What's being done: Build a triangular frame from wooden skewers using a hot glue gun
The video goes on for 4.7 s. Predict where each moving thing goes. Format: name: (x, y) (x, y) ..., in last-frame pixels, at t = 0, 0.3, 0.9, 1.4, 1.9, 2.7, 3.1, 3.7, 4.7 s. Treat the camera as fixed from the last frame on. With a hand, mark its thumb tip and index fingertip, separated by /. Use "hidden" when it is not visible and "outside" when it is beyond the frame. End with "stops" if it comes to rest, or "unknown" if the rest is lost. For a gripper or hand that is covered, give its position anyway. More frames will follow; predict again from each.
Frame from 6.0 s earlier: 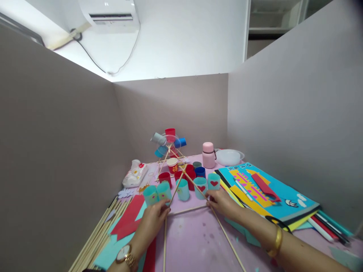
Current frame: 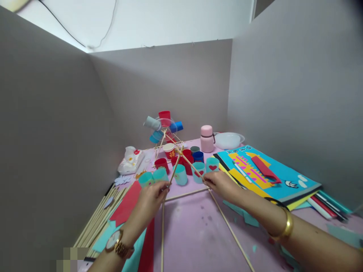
left hand: (167, 189)/(172, 187) (164, 191)/(170, 189) (165, 190)/(169, 187) (165, 191)/(170, 187) (163, 196)/(169, 192) (162, 198)/(169, 195) (163, 199)/(169, 195) (168, 202)/(167, 200) (161, 197)/(166, 196)
right hand: (205, 182)/(207, 189) (206, 184)/(206, 191) (205, 182)/(202, 183) (208, 185)/(204, 188) (207, 186)/(204, 189) (208, 187)/(205, 190) (208, 187)/(206, 191) (207, 188)/(208, 193) (207, 178)/(204, 180)

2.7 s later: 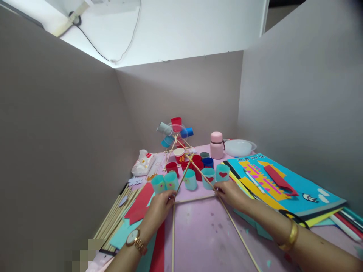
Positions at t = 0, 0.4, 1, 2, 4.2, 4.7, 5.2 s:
yellow hot glue gun: outside outside outside outside outside (245, 200) (246, 198)
left hand: (173, 199)/(180, 197) (174, 200)/(180, 198) (179, 204)/(177, 202) (172, 198)/(176, 198) stops
right hand: (218, 192)/(215, 196) (218, 192)/(216, 197) (217, 194)/(218, 199) (218, 184)/(215, 185) outside/(331, 239) (235, 201)/(238, 214) (237, 202)/(243, 217)

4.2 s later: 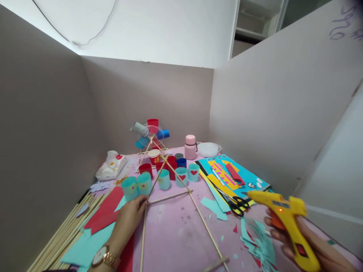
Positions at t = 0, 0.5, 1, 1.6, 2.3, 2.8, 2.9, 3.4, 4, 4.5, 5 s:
pair of wooden skewers tied at one end: (166, 169) (167, 173) (167, 170) (167, 176) (148, 175) (148, 183) stops
yellow hot glue gun: (286, 215) (209, 193) (210, 191) (212, 191) (208, 192) stops
left hand: (147, 201)/(150, 201) (146, 201)/(150, 200) (147, 201)/(148, 200) (152, 198)/(154, 197) (155, 195)/(156, 194) (157, 195)/(156, 195) (158, 196)/(157, 194) stops
right hand: (286, 213)/(260, 213) (202, 195)/(204, 206) (204, 196)/(207, 208) (205, 194)/(209, 206) (201, 197)/(207, 208) (201, 197)/(207, 209) (202, 197)/(207, 209) (201, 198)/(204, 210) (202, 199)/(203, 208) (201, 199)/(203, 208) (202, 199)/(201, 206)

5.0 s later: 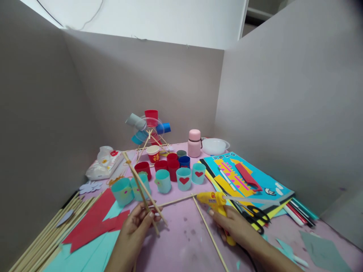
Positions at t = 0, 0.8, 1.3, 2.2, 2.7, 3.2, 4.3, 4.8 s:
pair of wooden skewers tied at one end: (143, 189) (109, 179) (100, 178) (104, 179) (105, 180) (105, 180) (108, 180) (120, 182)
yellow hot glue gun: (217, 202) (204, 207) (159, 220) (158, 218) (159, 217) (158, 219) (160, 217) (303, 233)
left hand: (155, 210)/(154, 204) (131, 201)/(130, 194) (116, 203)/(119, 194) (117, 204)/(121, 197) (118, 205)/(122, 197) stops
right hand: (209, 210)/(208, 217) (192, 219)/(201, 234) (149, 234)/(155, 243) (148, 233)/(154, 242) (148, 233)/(152, 240) (147, 234)/(155, 242) (149, 231)/(158, 239) (296, 247)/(303, 257)

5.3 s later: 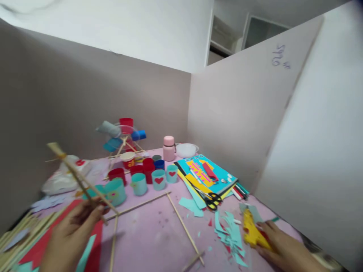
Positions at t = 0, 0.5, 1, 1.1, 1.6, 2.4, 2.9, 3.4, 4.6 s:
pair of wooden skewers tied at one end: (108, 188) (122, 188) (126, 175) (127, 173) (143, 174) stops
yellow hot glue gun: (252, 231) (248, 218) stops
right hand: (257, 242)/(253, 228) (132, 223)/(132, 210) (149, 198)/(151, 205) (153, 196)/(153, 200) (164, 190)/(162, 195) stops

